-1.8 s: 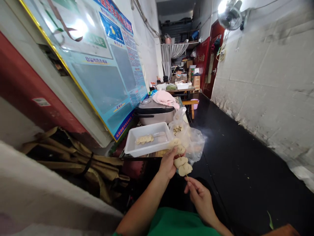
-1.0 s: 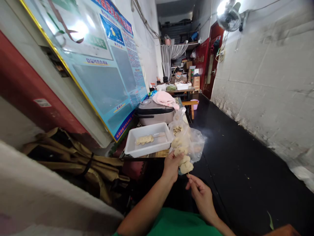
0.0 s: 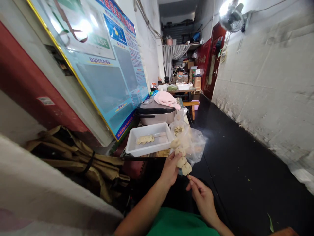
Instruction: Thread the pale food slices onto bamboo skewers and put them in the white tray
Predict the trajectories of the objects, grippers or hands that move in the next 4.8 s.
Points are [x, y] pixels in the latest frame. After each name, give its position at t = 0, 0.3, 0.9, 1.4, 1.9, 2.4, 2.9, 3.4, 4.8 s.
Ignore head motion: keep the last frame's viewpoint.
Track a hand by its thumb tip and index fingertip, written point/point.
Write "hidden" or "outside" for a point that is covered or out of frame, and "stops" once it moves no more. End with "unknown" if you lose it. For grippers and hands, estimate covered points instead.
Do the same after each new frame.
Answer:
bamboo skewer full of pale slices: [183, 162] [180, 161] [180, 161] [182, 160] [185, 161] [183, 160] [182, 160] [187, 149] [144, 130]
left hand: [181, 152]/[183, 151] [172, 145]/[174, 143] [175, 143]/[172, 142] [179, 143]/[177, 143] [183, 144]/[182, 145] [183, 148]/[182, 146] [184, 149]/[182, 148] [180, 148]/[184, 149] [126, 144]/[125, 141]
right hand: [190, 181]/[187, 176] [190, 182]/[186, 177] [190, 184]/[186, 178] [191, 183]/[187, 177] [193, 181]/[189, 176] [191, 181]/[188, 177] [190, 181]/[187, 177] [191, 170]/[188, 166] [154, 133]/[155, 132]

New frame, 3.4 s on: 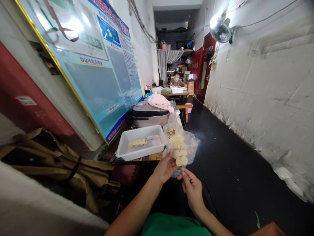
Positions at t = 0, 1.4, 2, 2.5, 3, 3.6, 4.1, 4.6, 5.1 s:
bamboo skewer full of pale slices: [179, 151] [137, 133] [140, 140] [139, 140] [139, 140] [138, 140] [142, 139] [141, 140] [145, 137]
bamboo skewer full of pale slices: [139, 142] [139, 142] [139, 142] [139, 142] [139, 142] [139, 142] [140, 142] [141, 142] [144, 134]
left hand: [173, 151]/[177, 151] [117, 148]/[116, 144] [120, 156]/[120, 154] [133, 159]/[135, 158] [143, 165]/[146, 165] [135, 143]/[138, 142] unknown
right hand: [183, 172]/[180, 168] [147, 135]/[148, 135] [148, 139]/[149, 137] [149, 139]/[149, 137] [152, 138]/[152, 136] [149, 136]/[149, 134] [146, 137]/[145, 134] [148, 139]/[149, 137] [158, 127]/[159, 131]

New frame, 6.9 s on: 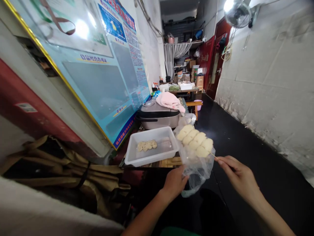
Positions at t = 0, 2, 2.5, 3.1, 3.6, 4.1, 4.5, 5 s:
bamboo skewer full of pale slices: [196, 142] [147, 141] stops
bamboo skewer full of pale slices: [198, 138] [147, 139] stops
clear plastic bag of slices: [195, 157] [189, 149] [190, 148] [189, 149] [191, 157] [191, 151] [193, 149] [196, 147]
thin bamboo skewer: hidden hidden hidden hidden [212, 161] [206, 138] [203, 124] [217, 125]
left hand: [188, 177]/[187, 165] [189, 183]/[189, 173] [197, 191]/[192, 182] [192, 195]/[191, 178] [180, 171]/[185, 169] [184, 151]/[187, 148] [188, 141]/[189, 142] unknown
right hand: [218, 160]/[212, 159] [151, 138]/[151, 136] [167, 166]/[167, 163] [161, 168]/[161, 167] [193, 132]/[192, 136] [192, 138]/[193, 138] [205, 127]/[205, 129] [219, 129]/[218, 129]

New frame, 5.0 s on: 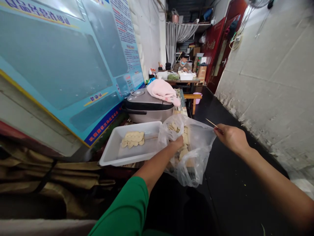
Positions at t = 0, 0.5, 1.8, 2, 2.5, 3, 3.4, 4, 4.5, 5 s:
thin bamboo skewer: [214, 125] [227, 170] [159, 225] [159, 224] [161, 223] [162, 218] [164, 218] [165, 217] stops
pale oval food slice: hidden hidden [143, 186] [143, 188] [144, 190] [148, 188] [153, 189] [154, 187] [156, 186] [154, 189]
right hand: [216, 131]/[216, 131] [216, 151]/[209, 145] outside/[157, 224] outside/[157, 225] outside/[158, 224] outside/[160, 222] outside/[162, 223] [169, 234]/[162, 221] [169, 229]/[163, 216] [171, 232]/[165, 215]

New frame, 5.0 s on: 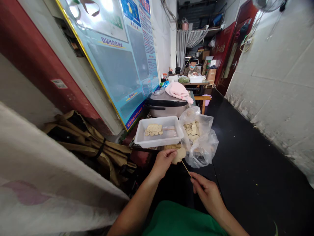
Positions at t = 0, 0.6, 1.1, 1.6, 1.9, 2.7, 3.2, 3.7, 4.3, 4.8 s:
pale oval food slice: [179, 155] [179, 156] [181, 156] [182, 157] [183, 156] [185, 154] [185, 156] [185, 159] [181, 154] [185, 158]
left hand: [178, 152]/[179, 150] [180, 152]/[181, 152] [181, 153]/[182, 153] [183, 155]/[184, 152] [184, 155]/[182, 153] [183, 153]/[180, 154] [185, 156]/[180, 155] [182, 152]/[182, 154] [178, 151]/[180, 149] [183, 153]/[185, 154]
right hand: [192, 179]/[187, 173] [194, 180]/[188, 174] [194, 179]/[188, 175] [195, 178]/[190, 173] [195, 179]/[190, 173] [193, 176]/[188, 173] [190, 174]/[186, 170] [188, 170]/[185, 165] [183, 180]/[179, 178] [185, 178]/[180, 177]

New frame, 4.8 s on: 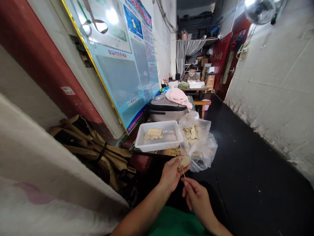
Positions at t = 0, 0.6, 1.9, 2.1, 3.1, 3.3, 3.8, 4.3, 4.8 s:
thin bamboo skewer: [185, 176] [190, 174] [219, 165] [224, 164] [187, 178] [188, 179] [189, 177] [191, 177] [192, 178]
pale oval food slice: [184, 161] [186, 158] [217, 156] [222, 156] [182, 170] [183, 170] [185, 170] stops
pale oval food slice: hidden hidden hidden hidden [170, 149] [172, 149] [174, 148] [176, 149] [178, 147]
left hand: [182, 156]/[184, 157] [180, 151]/[184, 149] [194, 131]/[192, 131] [197, 129]/[196, 129] [172, 147]/[172, 145] [173, 147]/[173, 145] [177, 148]/[176, 146] [177, 148]/[178, 145] [178, 147]/[179, 143]
right hand: [184, 181]/[179, 181] [190, 178]/[186, 176] unknown

